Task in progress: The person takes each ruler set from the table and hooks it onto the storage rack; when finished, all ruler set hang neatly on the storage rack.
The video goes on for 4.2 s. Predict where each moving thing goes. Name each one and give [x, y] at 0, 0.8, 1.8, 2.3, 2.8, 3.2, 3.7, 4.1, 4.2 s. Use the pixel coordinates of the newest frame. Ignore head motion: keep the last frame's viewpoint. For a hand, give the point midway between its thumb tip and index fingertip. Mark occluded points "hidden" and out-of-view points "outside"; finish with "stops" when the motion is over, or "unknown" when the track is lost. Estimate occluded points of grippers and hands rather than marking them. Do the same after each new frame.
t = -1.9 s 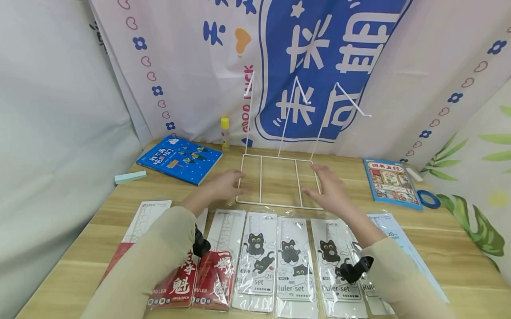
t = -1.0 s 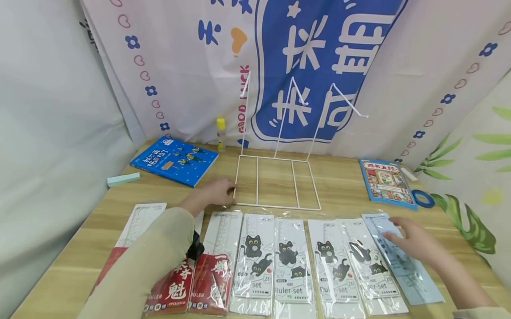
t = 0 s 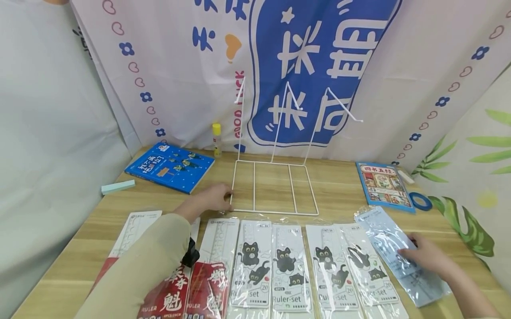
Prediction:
light blue ruler set packet: [403, 255] [402, 179] [379, 163] [358, 150] [338, 140] [328, 135] [321, 132] [320, 130] [318, 126]
right hand: [394, 243] [407, 173] [385, 154] [361, 149] [340, 146] [329, 139] [321, 138] [321, 145] [321, 150]

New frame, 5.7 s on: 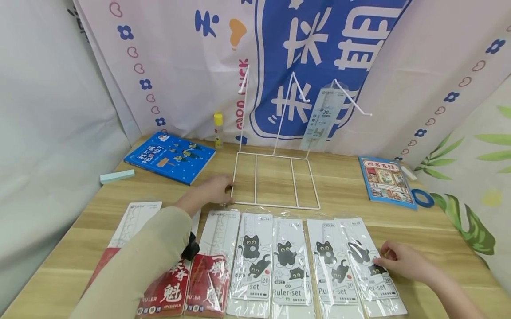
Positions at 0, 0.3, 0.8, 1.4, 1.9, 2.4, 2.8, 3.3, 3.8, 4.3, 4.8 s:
black cat ruler set packet: [369, 265] [369, 265] [369, 265] [375, 256] [378, 248] [364, 217] [344, 188] [334, 162] [325, 156] [320, 158] [310, 147]
right hand: [368, 258] [360, 258] [360, 256] [365, 244] [371, 237] [362, 209] [345, 186] [335, 164] [327, 159] [321, 159] [312, 150]

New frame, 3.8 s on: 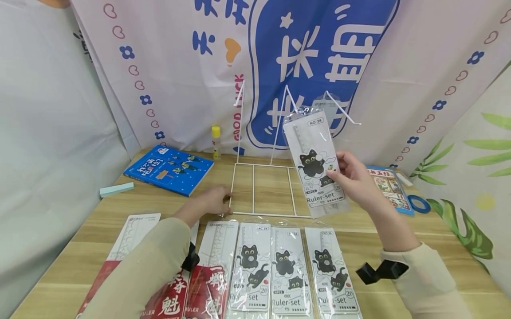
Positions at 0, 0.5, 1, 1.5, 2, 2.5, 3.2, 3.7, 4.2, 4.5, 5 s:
black cat ruler set packet: [315, 161] [311, 163] [302, 153] [296, 142] [292, 133] [289, 129] [280, 124] stops
right hand: [320, 166] [315, 166] [306, 158] [299, 146] [295, 137] [292, 139] [295, 149] [313, 178] [329, 244] [328, 267] [330, 265]

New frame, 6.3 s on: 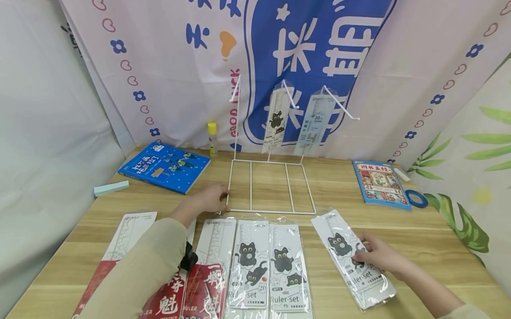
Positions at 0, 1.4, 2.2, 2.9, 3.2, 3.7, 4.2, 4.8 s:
black cat ruler set packet: [353, 259] [330, 172] [326, 154] [321, 151] [318, 148] [312, 140] [306, 134] [301, 127]
right hand: [345, 250] [337, 175] [333, 156] [328, 152] [324, 150] [316, 141] [312, 135] [306, 132]

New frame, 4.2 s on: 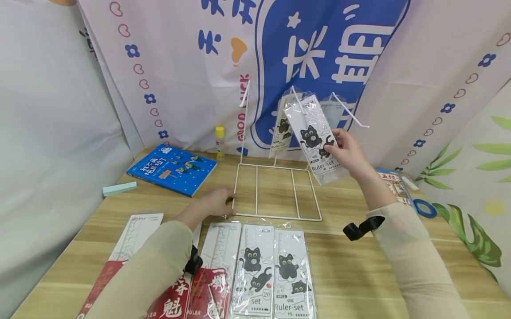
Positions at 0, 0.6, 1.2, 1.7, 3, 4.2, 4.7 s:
black cat ruler set packet: [315, 139] [309, 132] [301, 132] [284, 125] stops
black cat ruler set packet: [292, 276] [292, 276] [292, 276] [292, 276] [295, 275] [324, 269] [327, 254]
right hand: [320, 141] [314, 137] [305, 140] [301, 148] [294, 272] [310, 250] [315, 235]

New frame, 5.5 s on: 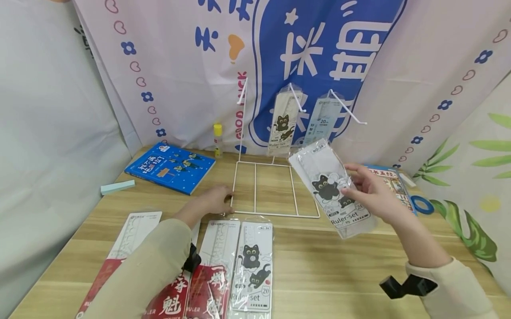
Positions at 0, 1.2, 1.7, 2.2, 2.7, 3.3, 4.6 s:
black cat ruler set packet: [332, 189] [329, 159] [322, 152] [316, 143] [310, 136] [300, 132] [284, 122]
right hand: [332, 178] [332, 148] [325, 143] [319, 140] [312, 133] [302, 131] [298, 158]

